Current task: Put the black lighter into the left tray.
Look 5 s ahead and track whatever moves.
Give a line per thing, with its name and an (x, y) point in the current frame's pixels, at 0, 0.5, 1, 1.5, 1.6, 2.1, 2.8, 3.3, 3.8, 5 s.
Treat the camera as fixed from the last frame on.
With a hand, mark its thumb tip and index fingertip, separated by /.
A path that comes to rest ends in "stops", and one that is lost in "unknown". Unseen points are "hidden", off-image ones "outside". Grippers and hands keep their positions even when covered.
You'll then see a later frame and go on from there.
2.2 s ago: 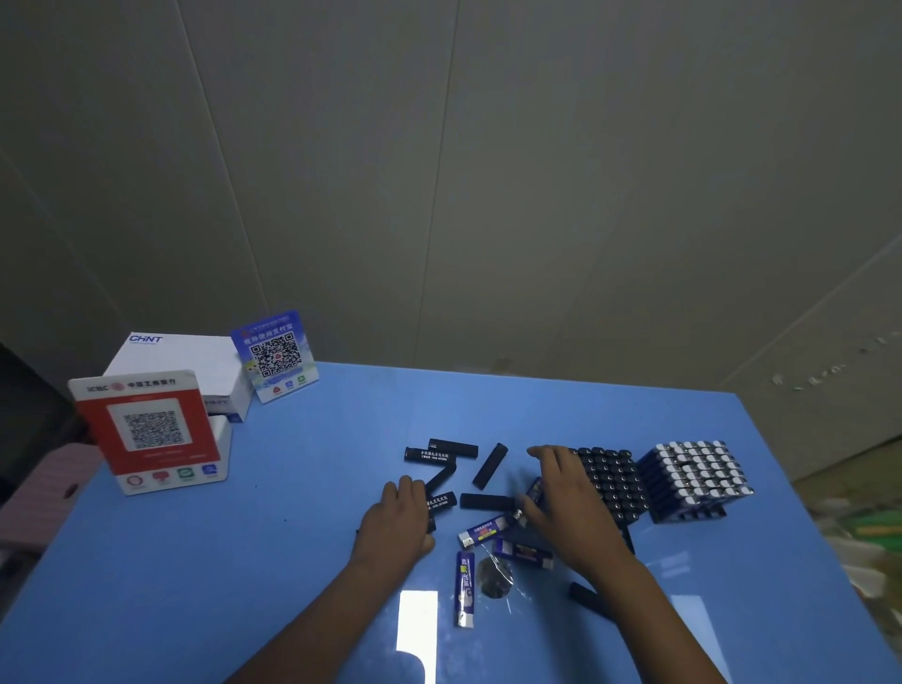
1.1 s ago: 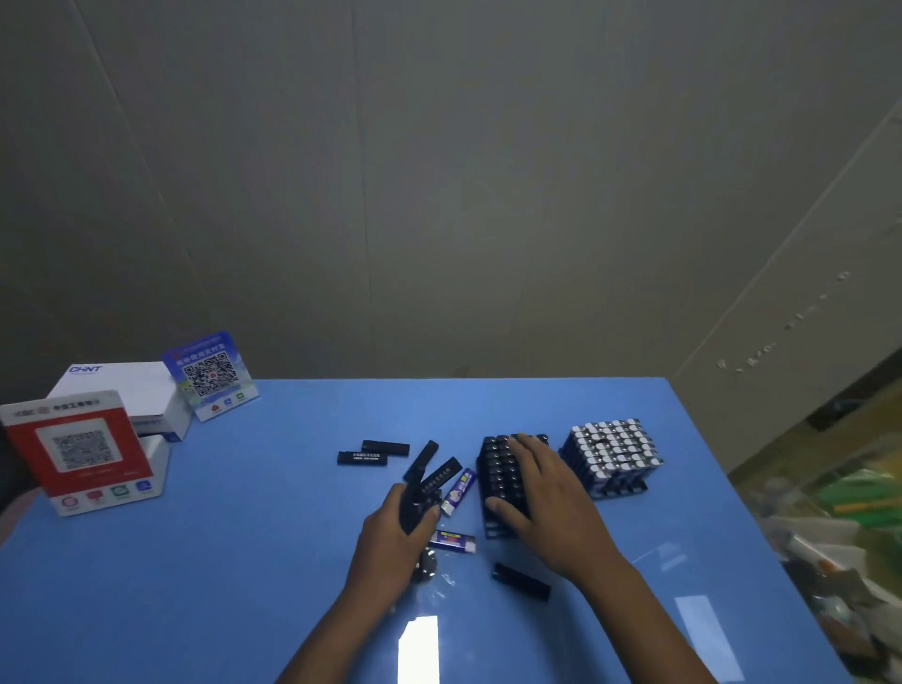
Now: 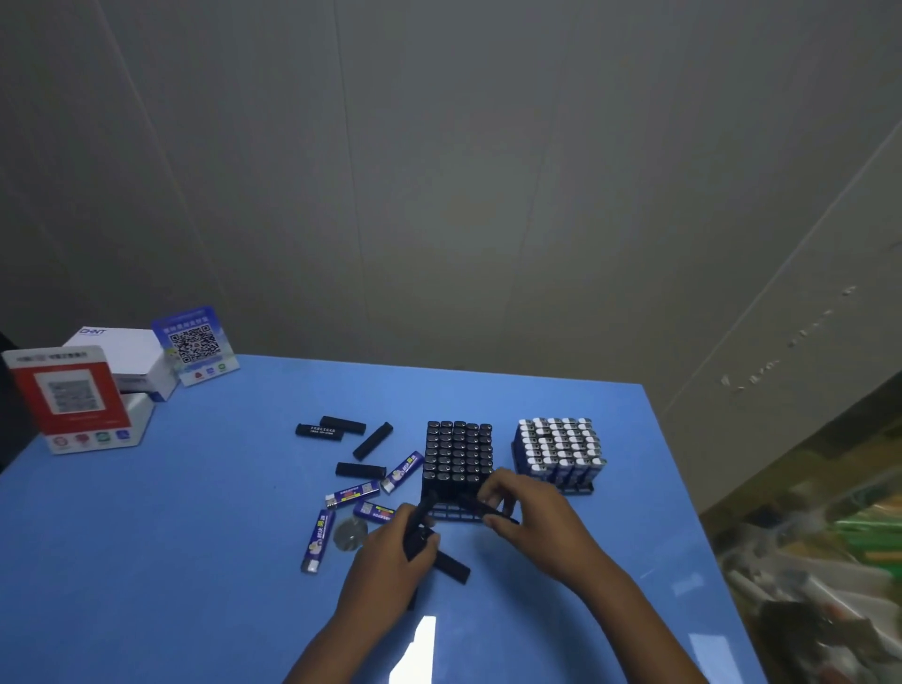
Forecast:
bunch of black lighters: (416, 530) (404, 508) (388, 499) (382, 501) (382, 500) (378, 508) (422, 543) (424, 594) (383, 588) (343, 522)
black lighter: (486, 509) (492, 492) (485, 487) (486, 480) (486, 479) (485, 481) hidden hidden hidden hidden
black lighter: hidden hidden hidden hidden hidden hidden hidden (476, 540) (446, 543) (442, 485)
left hand: (439, 534)/(431, 527) (425, 511)/(419, 506) (407, 503)/(403, 496) (402, 504)/(398, 497) (401, 505)/(398, 498) (398, 510)/(393, 503) (445, 542)/(439, 532) (448, 593)/(435, 565) (406, 583)/(395, 551) (365, 520)/(360, 502)
right hand: (486, 517)/(482, 501) (495, 493)/(493, 480) (489, 491)/(491, 485) (500, 488)/(492, 483) (499, 486)/(491, 484) (501, 484)/(495, 487) (434, 506)/(437, 497) (495, 545)/(512, 546) (460, 551)/(452, 501) (423, 496)/(442, 488)

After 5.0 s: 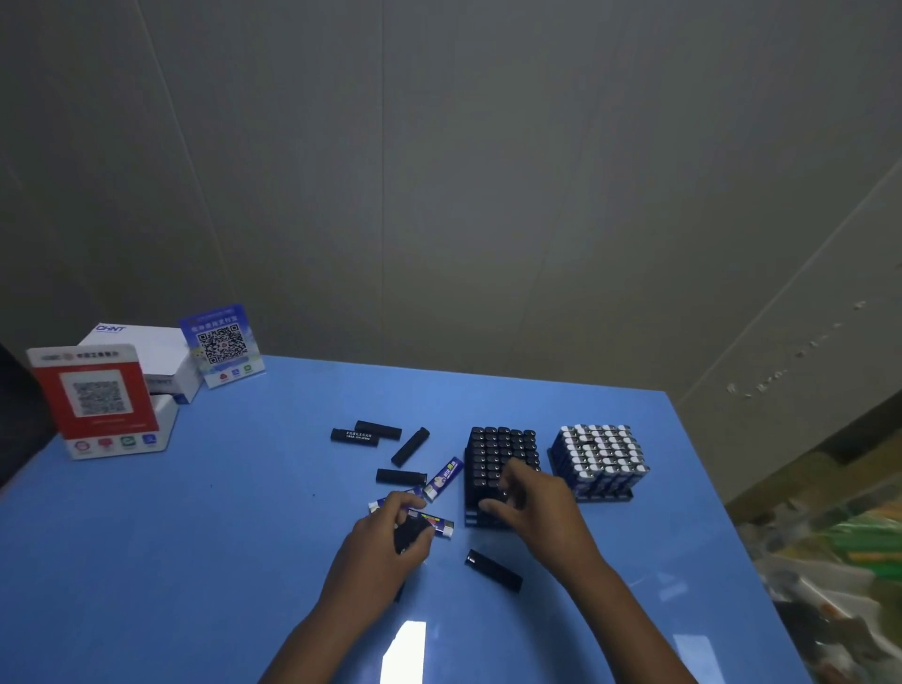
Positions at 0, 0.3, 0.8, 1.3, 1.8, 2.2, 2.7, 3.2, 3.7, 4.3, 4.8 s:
bunch of black lighters: (409, 532) (414, 524) (412, 526) (442, 529) (531, 551) (535, 574) (494, 558) (461, 547) (456, 552) (454, 555) (481, 539)
black lighter: hidden hidden hidden hidden hidden (553, 534) (544, 497) (511, 493) (499, 491) (496, 494) hidden
left hand: (431, 529)/(424, 511) (434, 521)/(426, 505) (432, 522)/(426, 504) (471, 542)/(457, 510) (556, 557)/(541, 523) (557, 580)/(536, 541) (511, 563)/(499, 530) (481, 550)/(469, 523) (477, 553)/(465, 529) (474, 556)/(463, 529) (502, 546)/(492, 519)
right hand: (485, 504)/(507, 496) (486, 499)/(507, 495) (481, 497)/(497, 494) (495, 500)/(495, 501) (533, 537)/(538, 528) (574, 515)/(575, 507) (542, 504)/(544, 492) (510, 497)/(518, 493) (501, 495)/(507, 495) (505, 498)/(512, 505) (506, 512)/(505, 508)

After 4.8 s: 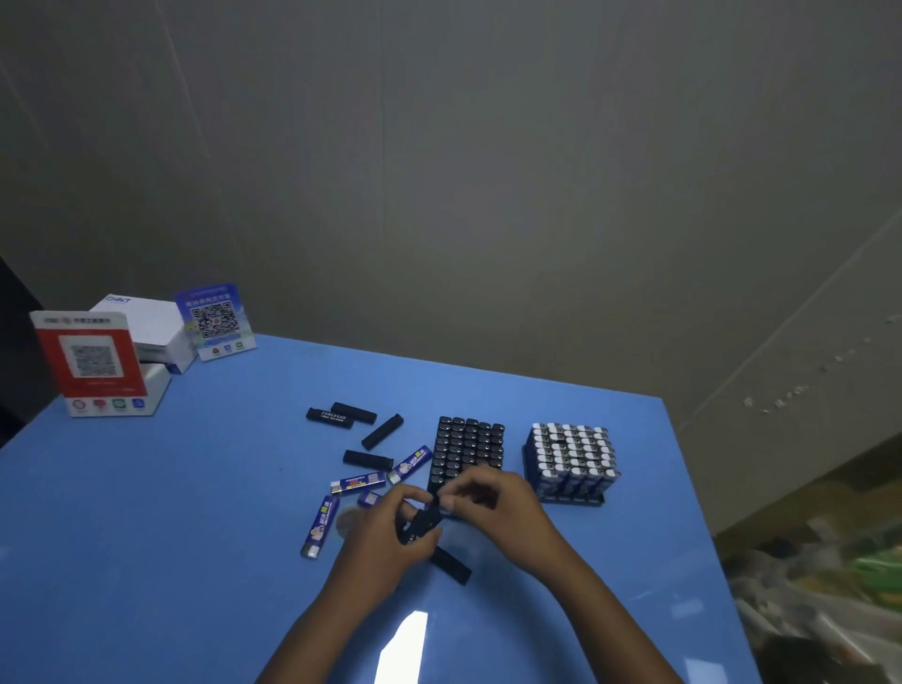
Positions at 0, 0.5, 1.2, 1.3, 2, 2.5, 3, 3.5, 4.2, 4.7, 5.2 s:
bunch of black lighters: (419, 525) (450, 543) (421, 541) (418, 540) (395, 535) (398, 532) (395, 531) (395, 535) (465, 549) hidden hidden
black lighter: hidden hidden hidden hidden hidden hidden hidden hidden (475, 544) (561, 549) (551, 537)
left hand: (439, 535)/(432, 506) (482, 550)/(467, 524) (452, 557)/(446, 528) (448, 554)/(442, 524) (420, 545)/(417, 520) (421, 539)/(419, 517) (419, 539)/(418, 515) (419, 540)/(417, 515) (495, 558)/(491, 527) (462, 591)/(477, 546) (451, 569)/(457, 525)
right hand: (443, 500)/(443, 497) (465, 534)/(471, 524) (509, 495)/(507, 488) (509, 499)/(513, 488) (480, 492)/(480, 477) (465, 482)/(496, 488) (464, 488)/(482, 488) (471, 490)/(481, 500) (489, 539)/(488, 527) (587, 565)/(585, 560) (558, 561)/(544, 493)

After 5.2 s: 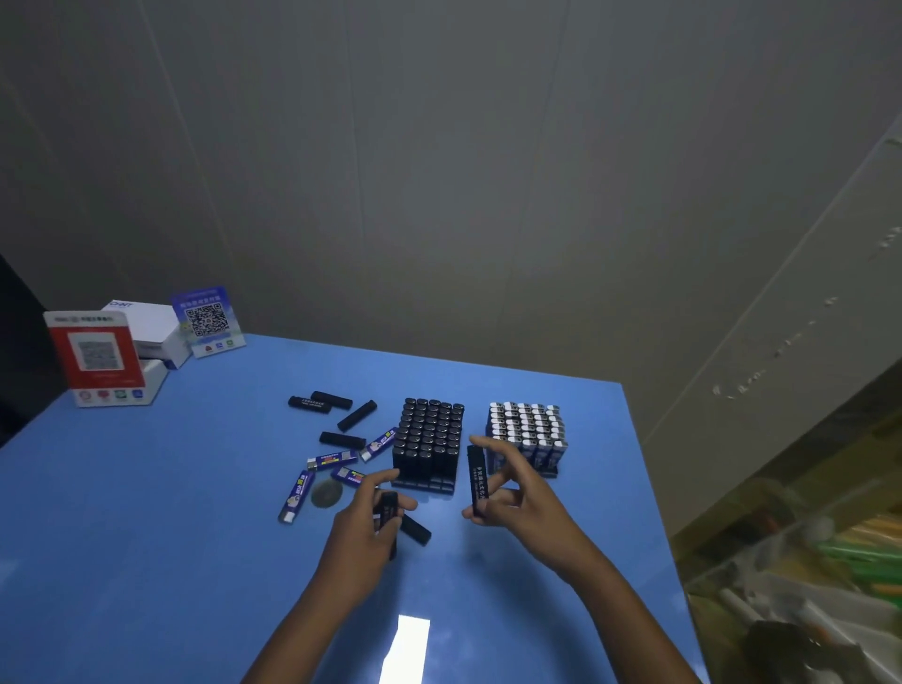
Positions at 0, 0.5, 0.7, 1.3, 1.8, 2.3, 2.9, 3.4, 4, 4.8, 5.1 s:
black lighter: (478, 479) (434, 481) (443, 469) (446, 447) (437, 445) hidden hidden hidden hidden hidden hidden
black lighter: (389, 519) (352, 488) (350, 486) (355, 469) (348, 468) (364, 451) (409, 448) (451, 454) (457, 461) hidden hidden
left hand: (397, 514)/(401, 475) (358, 487)/(366, 454) (357, 486)/(363, 458) (366, 475)/(368, 452) (362, 468)/(359, 447) (366, 453)/(356, 440) (395, 459)/(387, 439) (388, 444)/(382, 401) (375, 451)/(371, 411) (354, 458)/(357, 424) (321, 451)/(318, 412)
right hand: (485, 501)/(471, 442) (438, 478)/(437, 464) (436, 476)/(439, 469) (452, 465)/(438, 448) (455, 465)/(437, 454) (441, 460)/(435, 450) (431, 459)/(433, 448) (451, 461)/(442, 450) (453, 449)/(468, 464) (450, 438)/(465, 434) (409, 414)/(424, 377)

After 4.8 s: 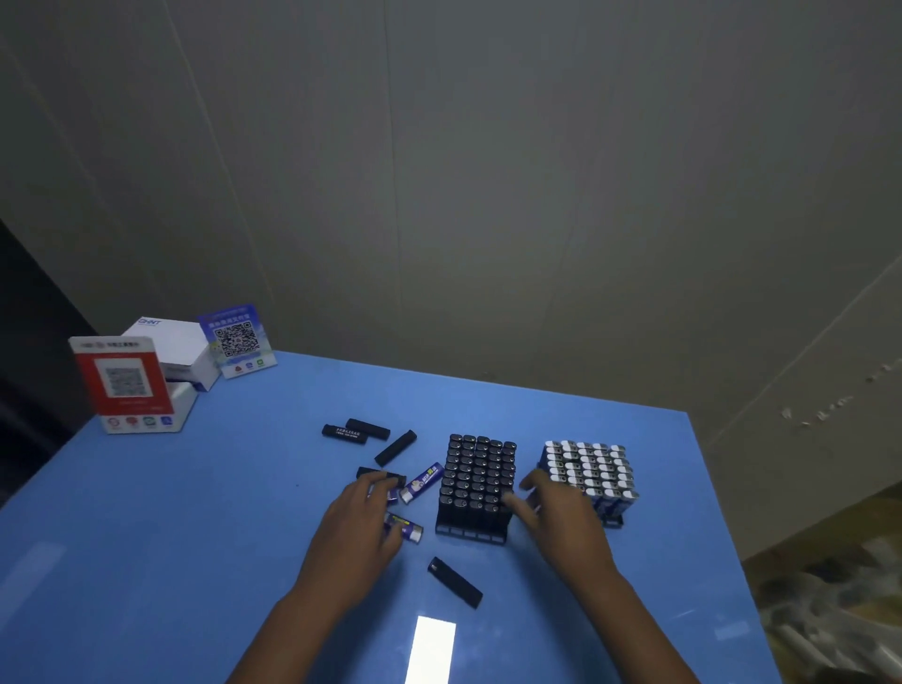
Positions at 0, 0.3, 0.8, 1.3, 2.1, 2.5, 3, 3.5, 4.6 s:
black lighter: (368, 429) (368, 429) (368, 429) (368, 429) (355, 434) (393, 451) (462, 551) (494, 535) (496, 513)
black lighter with white text: (344, 434) (344, 434) (344, 434) (358, 439) (350, 442) (389, 463) (445, 562) (422, 558) (397, 553)
left hand: (400, 517)/(402, 475) (362, 503)/(358, 457) (331, 456)/(335, 414) (337, 433)/(362, 405) (346, 452)/(347, 440) (386, 482)/(390, 460) (459, 582)/(460, 550) (421, 573)/(418, 545) (400, 567)/(399, 540)
right hand: (507, 492)/(523, 486) (461, 466)/(476, 420) (414, 446)/(436, 405) (411, 433)/(426, 403) (426, 441)/(436, 414) (441, 459)/(441, 444) (466, 560)/(466, 550) (496, 551)/(486, 495) (496, 525)/(492, 512)

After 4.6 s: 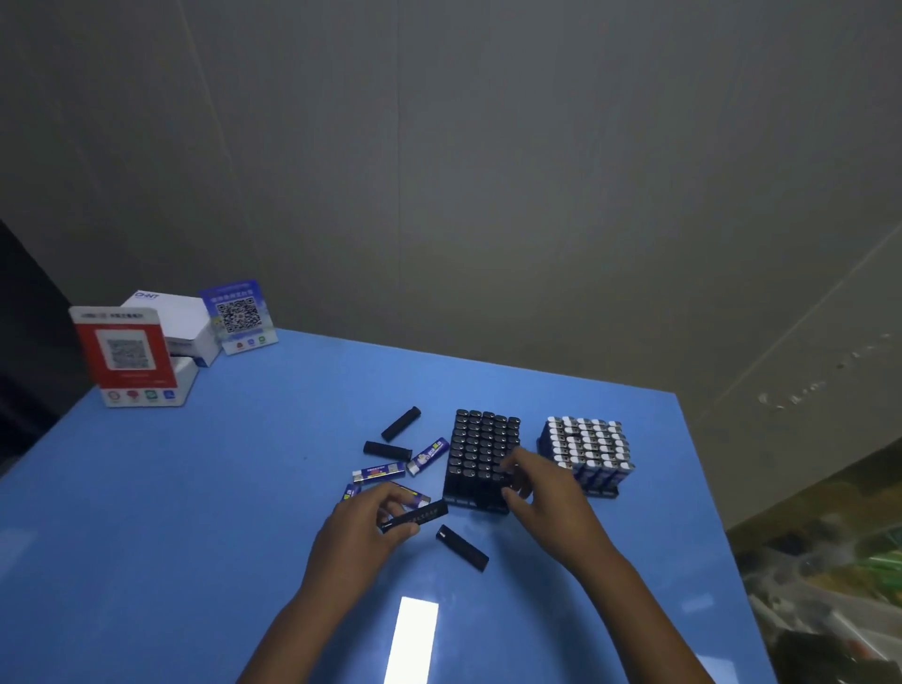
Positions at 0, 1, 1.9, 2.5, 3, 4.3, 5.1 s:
black lighter: (507, 479) (460, 477) hidden hidden hidden hidden hidden
black lighter with white text: (414, 516) (382, 515) (479, 515) (490, 505) (481, 483) hidden hidden
black lighter: (462, 547) (462, 547) (462, 547) (462, 547) (462, 547) (393, 553) (369, 499)
blue printed lighter: (348, 495) (348, 495) (348, 495) (348, 495) (348, 495) (348, 495) (387, 472)
blue printed lighter: (378, 472) (378, 472) (378, 472) (378, 472) (378, 472) (378, 472) (387, 451)
left hand: (418, 529)/(417, 503) (387, 525)/(379, 507) (480, 525)/(477, 497) (420, 486)/(421, 450) (386, 496)/(386, 455) (388, 607)/(396, 567) (373, 504)/(387, 466)
right hand: (507, 490)/(504, 478) (466, 494)/(463, 487) (472, 519)/(470, 499) (488, 491)/(516, 491) (477, 484)/(492, 484) (497, 457)/(496, 450) (470, 424)/(468, 418)

